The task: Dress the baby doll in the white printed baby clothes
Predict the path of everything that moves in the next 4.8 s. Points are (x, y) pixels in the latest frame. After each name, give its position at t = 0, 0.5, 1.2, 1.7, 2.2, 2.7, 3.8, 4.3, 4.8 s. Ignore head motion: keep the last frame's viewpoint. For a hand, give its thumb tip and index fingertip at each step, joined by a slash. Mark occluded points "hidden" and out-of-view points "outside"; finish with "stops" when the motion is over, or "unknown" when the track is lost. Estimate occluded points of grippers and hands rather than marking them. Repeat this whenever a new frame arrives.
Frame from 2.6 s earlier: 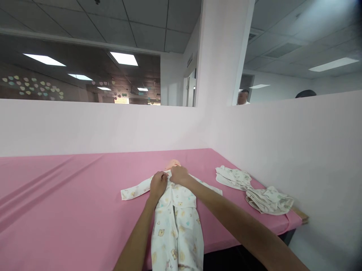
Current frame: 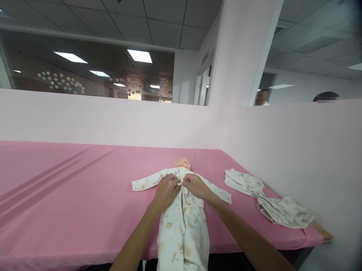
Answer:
baby doll with white body: (183, 200) (183, 200) (183, 200) (183, 200) (183, 198) (181, 198) (190, 197) (185, 198) (182, 195)
white baby top with yellow print: (182, 189) (182, 187) (183, 186) (182, 184) (183, 183) (186, 185) (187, 183) stops
left hand: (178, 186)/(180, 187) (177, 182)/(183, 183) (179, 181)/(181, 183) (137, 179)/(138, 183) (164, 171)/(163, 170) (152, 171)/(149, 173) (145, 176)/(142, 180) unknown
right hand: (186, 183)/(187, 186) (184, 181)/(184, 185) (185, 183)/(186, 187) (228, 188)/(229, 192) (184, 174)/(183, 170) (162, 180)/(157, 173) (160, 175)/(161, 170) (152, 176)/(153, 170) (166, 171)/(167, 165)

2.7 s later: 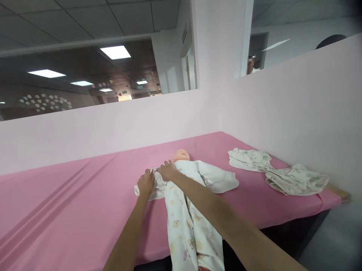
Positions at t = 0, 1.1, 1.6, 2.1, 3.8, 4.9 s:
baby doll with white body: (187, 191) (195, 189) (191, 190) (187, 189) hidden (188, 187)
white baby top with yellow print: (189, 177) (191, 175) (190, 175) (188, 175) (206, 175) (213, 179)
left hand: (152, 172)/(151, 174) (147, 178)/(145, 182) unknown
right hand: (164, 178)/(158, 172) (160, 174)/(161, 169) (152, 177)/(153, 171) (165, 169)/(165, 162) (216, 162)/(222, 163) (231, 167)/(230, 172)

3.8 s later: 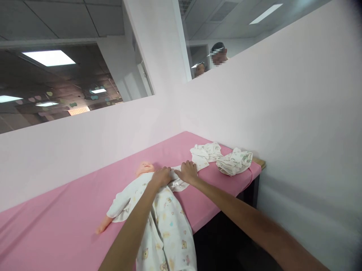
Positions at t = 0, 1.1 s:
white baby top with yellow print: (173, 181) (181, 182)
right hand: (178, 167)/(184, 166) (192, 167)/(192, 172)

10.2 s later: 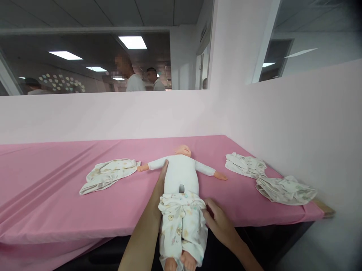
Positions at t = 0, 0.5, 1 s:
right hand: (204, 209)/(204, 214) (203, 223)/(202, 202) (198, 238)/(199, 194)

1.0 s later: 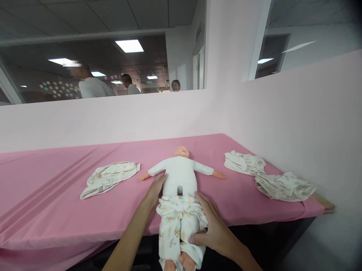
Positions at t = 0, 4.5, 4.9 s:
white baby pants with yellow print: (182, 227) (188, 220) (181, 208)
right hand: (197, 238)/(197, 195) (226, 244)/(215, 219) (211, 196)/(229, 204)

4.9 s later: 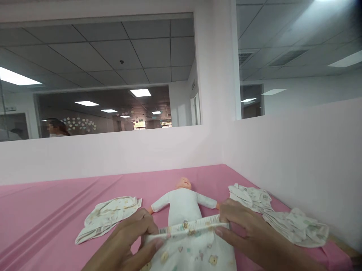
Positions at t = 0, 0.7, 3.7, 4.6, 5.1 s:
white baby pants with yellow print: (191, 247) (201, 248) (119, 220) stops
white baby shirt with faint print: (250, 197) (250, 197) (237, 180) (180, 197) (190, 215)
right hand: (216, 227)/(233, 236) (194, 220)/(191, 196) (224, 148)/(220, 149) (196, 200)/(198, 207) (209, 181)/(208, 184)

